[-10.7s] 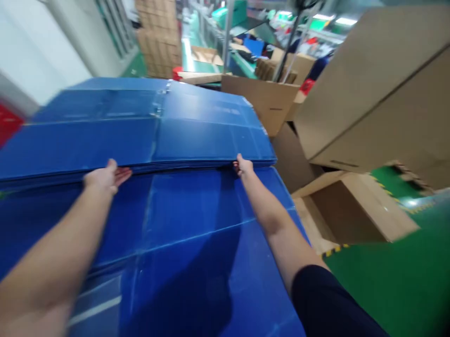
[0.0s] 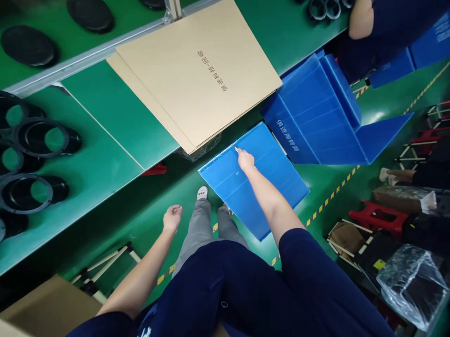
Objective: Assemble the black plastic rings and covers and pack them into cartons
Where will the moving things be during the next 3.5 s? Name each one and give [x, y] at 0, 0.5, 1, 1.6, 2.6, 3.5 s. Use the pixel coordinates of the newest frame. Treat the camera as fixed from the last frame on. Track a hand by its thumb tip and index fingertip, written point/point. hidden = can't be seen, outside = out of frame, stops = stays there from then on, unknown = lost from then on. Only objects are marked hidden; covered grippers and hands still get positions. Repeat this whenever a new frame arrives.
silver utility knife: [238, 151] [279, 200] [302, 220] [298, 194] [279, 217] [256, 210]
left hand: [181, 204]/[181, 207] [193, 203]/[192, 205] [211, 210]/[209, 210] [223, 223]/[217, 219] [227, 218]/[221, 214] [254, 207]/[250, 209]
right hand: [242, 154]/[238, 150] [274, 204]/[276, 202] [301, 223]/[299, 219] [300, 200]/[297, 193] [279, 224]/[276, 215] [261, 216]/[257, 211]

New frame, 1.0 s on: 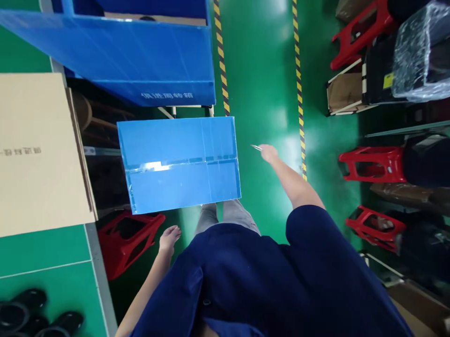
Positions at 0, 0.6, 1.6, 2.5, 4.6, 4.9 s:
silver utility knife: [257, 148] [234, 133] [240, 167] [205, 191] [142, 194] [137, 217]
left hand: [178, 227]/[177, 228] [189, 229]/[182, 231] [190, 221]/[185, 222] [197, 193]/[200, 196] [126, 191]/[133, 196] [125, 207]/[131, 212]
right hand: [259, 151]/[257, 149] [240, 135]/[235, 131] [247, 171]/[241, 167] [212, 191]/[208, 189] [209, 200]/[210, 200] [209, 196]/[211, 196]

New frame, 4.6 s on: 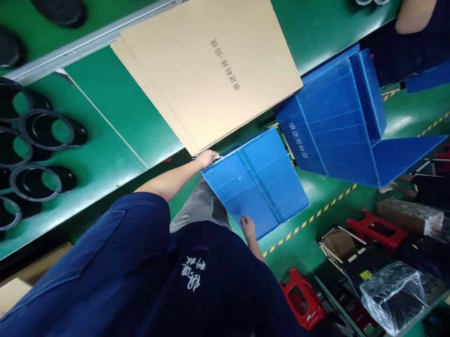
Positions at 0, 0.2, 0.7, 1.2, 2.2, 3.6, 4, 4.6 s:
silver utility knife: [215, 157] [192, 164] [127, 131] [144, 117] [140, 117] stops
blue plastic carton of black rings: [256, 183] [256, 183] [257, 181] [258, 178] [249, 191] [243, 170] [245, 174] [261, 195]
left hand: [223, 154]/[218, 159] [209, 161]/[204, 165] [148, 142]/[147, 135] [208, 151]/[203, 132] unknown

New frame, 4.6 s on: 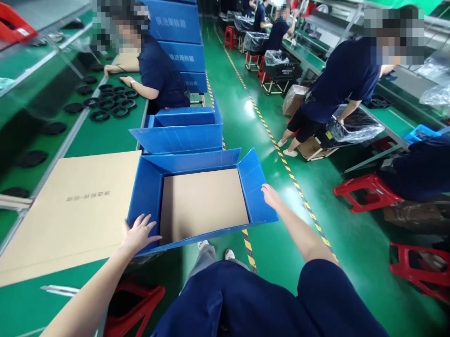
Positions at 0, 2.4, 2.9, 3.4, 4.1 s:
blue plastic carton of black rings: [202, 201] [189, 225] stops
brown cardboard liner sheet: [204, 203] [217, 169] [29, 219] [35, 249] [29, 292]
left hand: [159, 234]/[159, 224] [156, 234]/[165, 223] [69, 241]/[80, 238] [90, 273]/[93, 272] outside

